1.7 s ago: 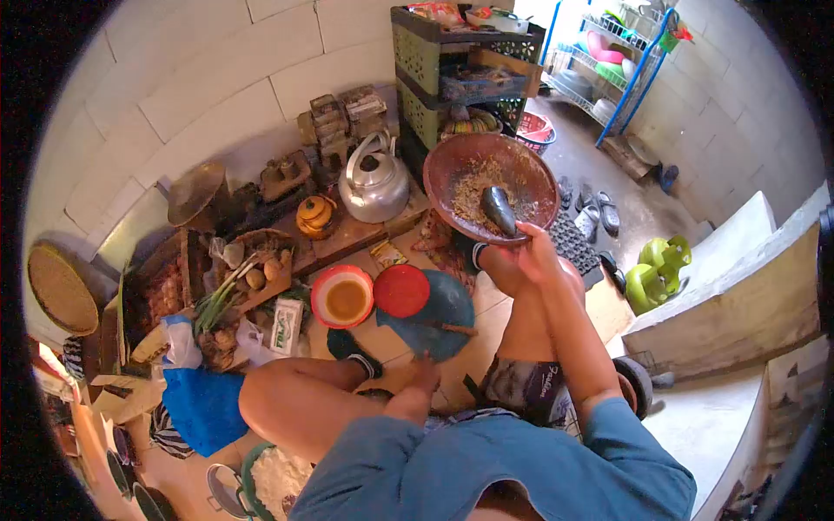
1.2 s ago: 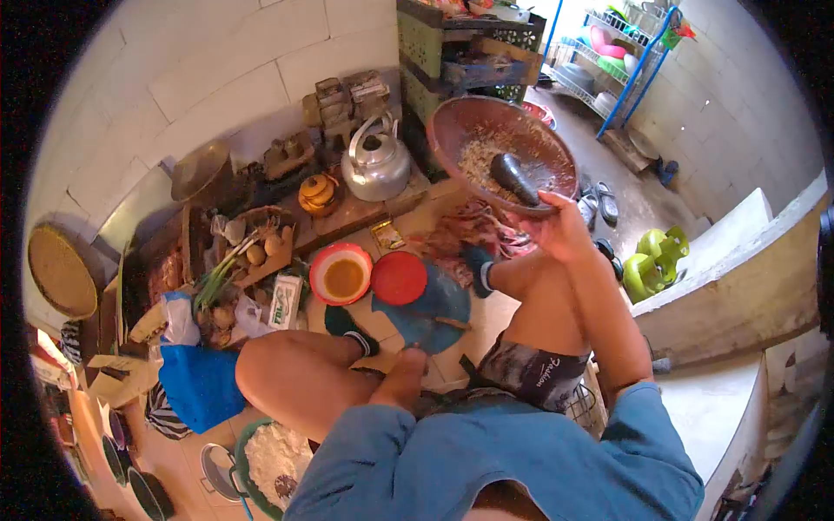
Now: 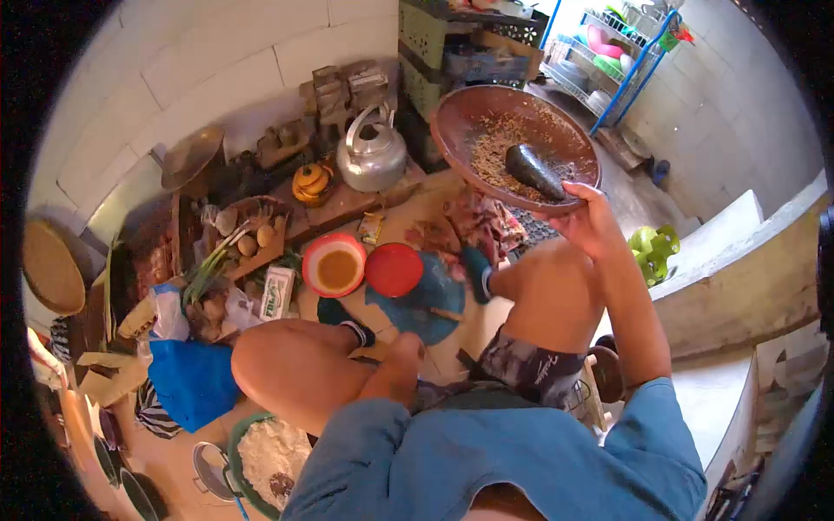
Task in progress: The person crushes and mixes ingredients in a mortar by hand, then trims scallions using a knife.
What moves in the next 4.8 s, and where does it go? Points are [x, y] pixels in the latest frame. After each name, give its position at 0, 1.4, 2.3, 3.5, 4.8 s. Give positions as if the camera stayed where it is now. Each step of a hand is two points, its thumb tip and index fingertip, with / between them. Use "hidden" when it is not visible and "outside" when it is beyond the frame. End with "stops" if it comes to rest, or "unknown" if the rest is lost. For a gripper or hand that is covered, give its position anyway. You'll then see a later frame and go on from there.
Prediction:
brown clay mortar: [516, 148] [474, 219] [462, 202] [461, 232] [459, 220]
dark stone pestle: [533, 171] [533, 171] [533, 171] [437, 146] [436, 153]
left hand: [421, 355]/[414, 354] [476, 275]/[475, 272] [480, 222]/[476, 215] [444, 253]/[438, 255] [424, 214]/[419, 205]
right hand: [568, 183]/[549, 187] [543, 253]/[543, 247] [499, 219]/[497, 216] [461, 239]/[463, 234] [458, 236]/[461, 228]

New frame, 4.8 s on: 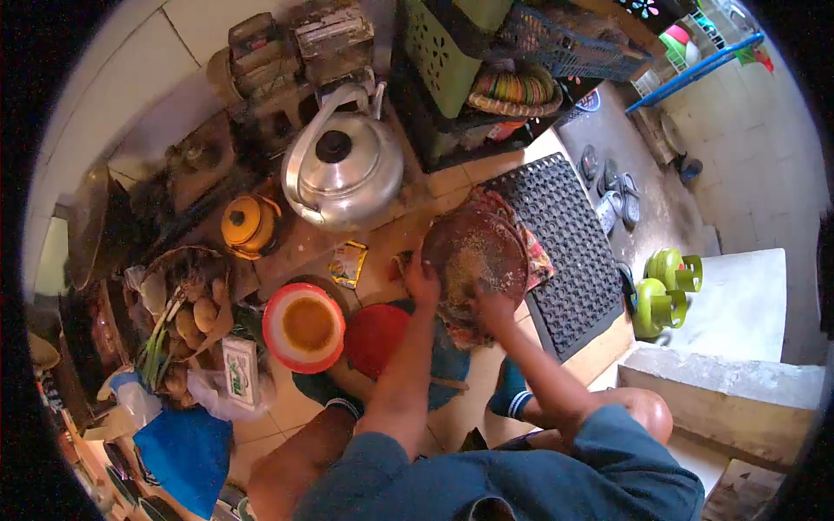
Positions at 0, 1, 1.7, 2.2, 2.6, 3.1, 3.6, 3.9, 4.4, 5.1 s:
dark stone pestle: [480, 292] [473, 260] [471, 274] [479, 259] [476, 261] [476, 242] [482, 224] [460, 251] [471, 229] [461, 274]
left hand: [427, 260]/[419, 243] [425, 258]/[419, 239] [431, 255]/[423, 230] [432, 255]/[427, 229] [433, 253]/[425, 229] [436, 249]/[428, 225] [427, 244]/[421, 221] stops
right hand: [472, 296]/[477, 279] [470, 260]/[468, 249] [465, 287]/[473, 272] [476, 266]/[475, 253] [469, 268]/[462, 251] [470, 249]/[469, 231] [475, 237]/[471, 216] [456, 264]/[456, 244] [458, 228]/[457, 218] [454, 279]/[458, 257]

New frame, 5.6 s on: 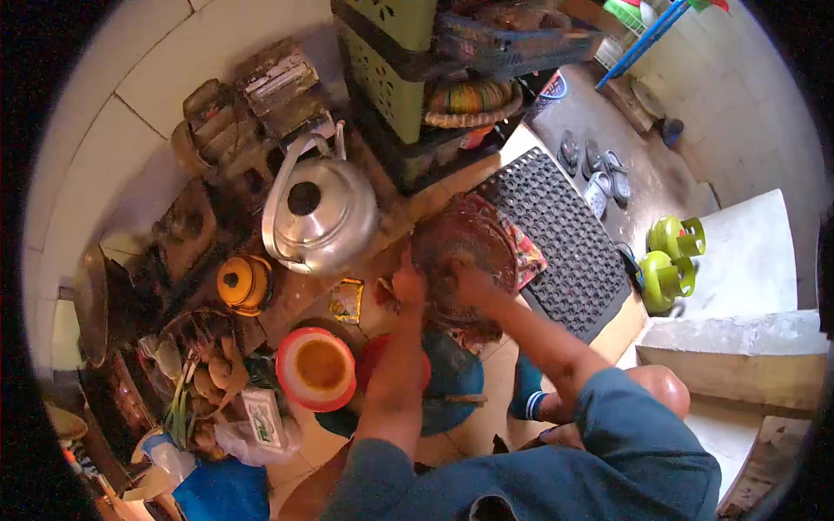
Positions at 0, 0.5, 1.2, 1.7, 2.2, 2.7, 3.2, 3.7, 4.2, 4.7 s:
dark stone pestle: [457, 270] [469, 268] [461, 282] [451, 270] [461, 258] [465, 250] [464, 285] [469, 301] [476, 283] [477, 289]
left hand: [417, 267]/[405, 243] [420, 265]/[406, 243] [419, 267]/[404, 242] [418, 267]/[405, 245] [422, 263]/[408, 240] [420, 264]/[409, 251] [420, 267]/[411, 255] [415, 264]/[406, 247] [413, 300]/[393, 277] [327, 492]/[323, 486]
right hand: [447, 275]/[444, 259] [470, 283]/[458, 267] [459, 294]/[457, 273] [445, 273]/[446, 257] [461, 266]/[454, 249] [458, 254]/[460, 241] [456, 287]/[450, 271] [463, 294]/[456, 273] [476, 290]/[467, 277] [463, 349]/[463, 340]

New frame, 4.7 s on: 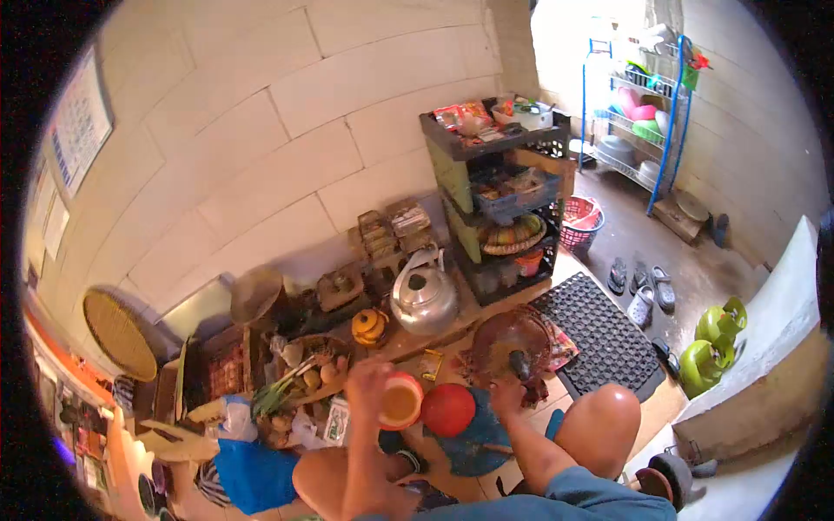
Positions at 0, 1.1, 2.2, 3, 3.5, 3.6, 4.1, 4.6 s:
small red bowl: [448, 409] [445, 409] [451, 408] [425, 425] [377, 469] [370, 471] [370, 480] [350, 467]
kitchen knife with wooden handle: [485, 447] hidden hidden hidden [470, 439] [476, 440] [485, 442] [492, 442]
left hand: [384, 369]/[383, 368] [304, 449]/[331, 438] [349, 457]/[366, 456] [397, 435]/[392, 426] [371, 485]/[367, 486] [364, 484]/[361, 484] [371, 495]/[369, 494] [348, 433]/[322, 418]
right hand: [495, 385]/[496, 380] [458, 416]/[463, 411] [459, 416]/[466, 413] [443, 429]/[443, 417] [452, 444]/[452, 437] [469, 442]/[470, 436] [482, 444]/[489, 441] [490, 445]/[490, 441]

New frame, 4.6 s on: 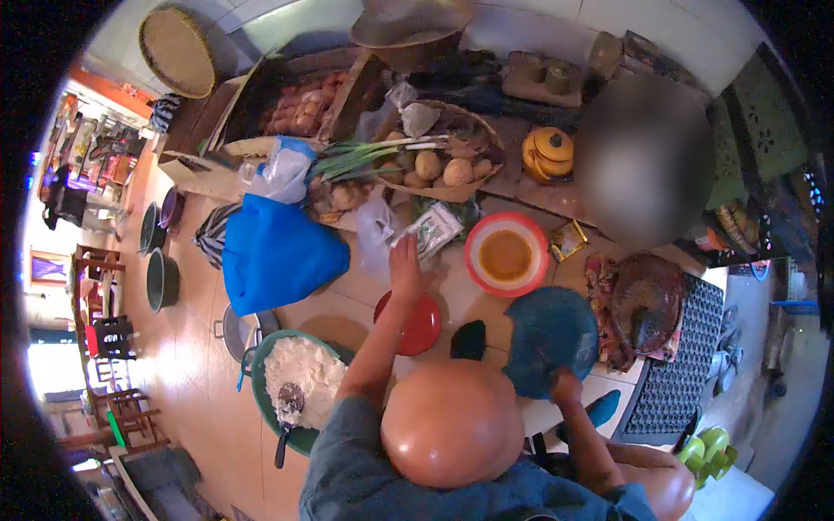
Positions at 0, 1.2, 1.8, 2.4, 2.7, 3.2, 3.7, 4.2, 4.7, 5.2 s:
kitchen knife with wooden handle: [549, 365] [578, 358] [574, 350] hidden hidden hidden hidden hidden [551, 337] [519, 305]
white packet with green lettering: [427, 233] [527, 348] stops
clear bag of green vegetables: [451, 214] [446, 215] [425, 217] [428, 199] [439, 110] [453, 121] stops
bunch of scallions: [365, 154] [365, 154] [365, 154] [365, 154] [365, 154] [365, 154] [354, 154] [354, 137] [328, 149] [340, 162]
left hand: [432, 269]/[413, 233] [470, 238]/[468, 229] [409, 245]/[409, 231] [377, 205]/[377, 203] [396, 121]/[400, 127] [372, 163]/[371, 160] [380, 139]/[380, 137] [377, 134]/[366, 124] [341, 156]/[331, 156] [389, 159]/[392, 159]
right hand: [554, 381]/[558, 375] [568, 375]/[575, 369] [560, 370]/[566, 362] [551, 367]/[556, 360] [551, 364]/[560, 357] [546, 361]/[554, 349] [543, 362]/[552, 351] [545, 363]/[554, 350] [544, 364]/[552, 354] [526, 337]/[527, 325]

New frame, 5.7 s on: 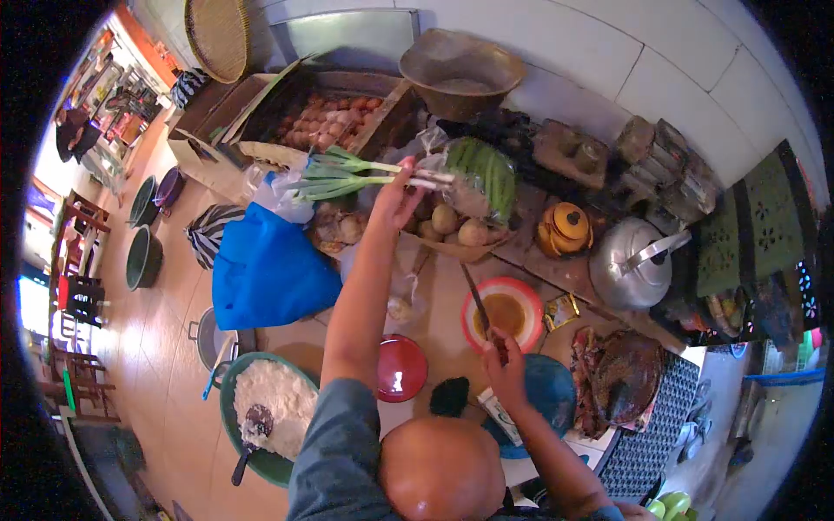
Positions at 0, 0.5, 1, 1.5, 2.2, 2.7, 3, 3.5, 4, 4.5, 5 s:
kitchen knife with wooden handle: [480, 305] [527, 313] [554, 314] [758, 481] [748, 492] [739, 470] [726, 453] [678, 463] [632, 494] [647, 494] [781, 395]
bunch of scallions: [366, 175] [384, 177] [403, 161] [774, 287] [745, 440] [738, 404] [728, 395] [706, 406] [693, 410] [685, 407] [674, 410]
left hand: [408, 164]/[415, 158] [438, 157]/[437, 152] [450, 143]/[448, 142] [796, 329]/[794, 318] [746, 468]/[743, 467] [741, 439]/[737, 440] [729, 433]/[725, 434] [703, 446]/[699, 449] [682, 454]/[679, 452] [673, 452]/[671, 449] [665, 451]/[663, 448]
right hand: [489, 345]/[492, 331] [525, 326]/[531, 304] [555, 346]/[560, 321] [738, 507]/[748, 493] [727, 508]/[733, 507] [730, 476]/[735, 472] [721, 460]/[722, 458] [682, 464]/[679, 463] [628, 497]/[626, 496] [643, 498]/[643, 494] [781, 396]/[778, 389]

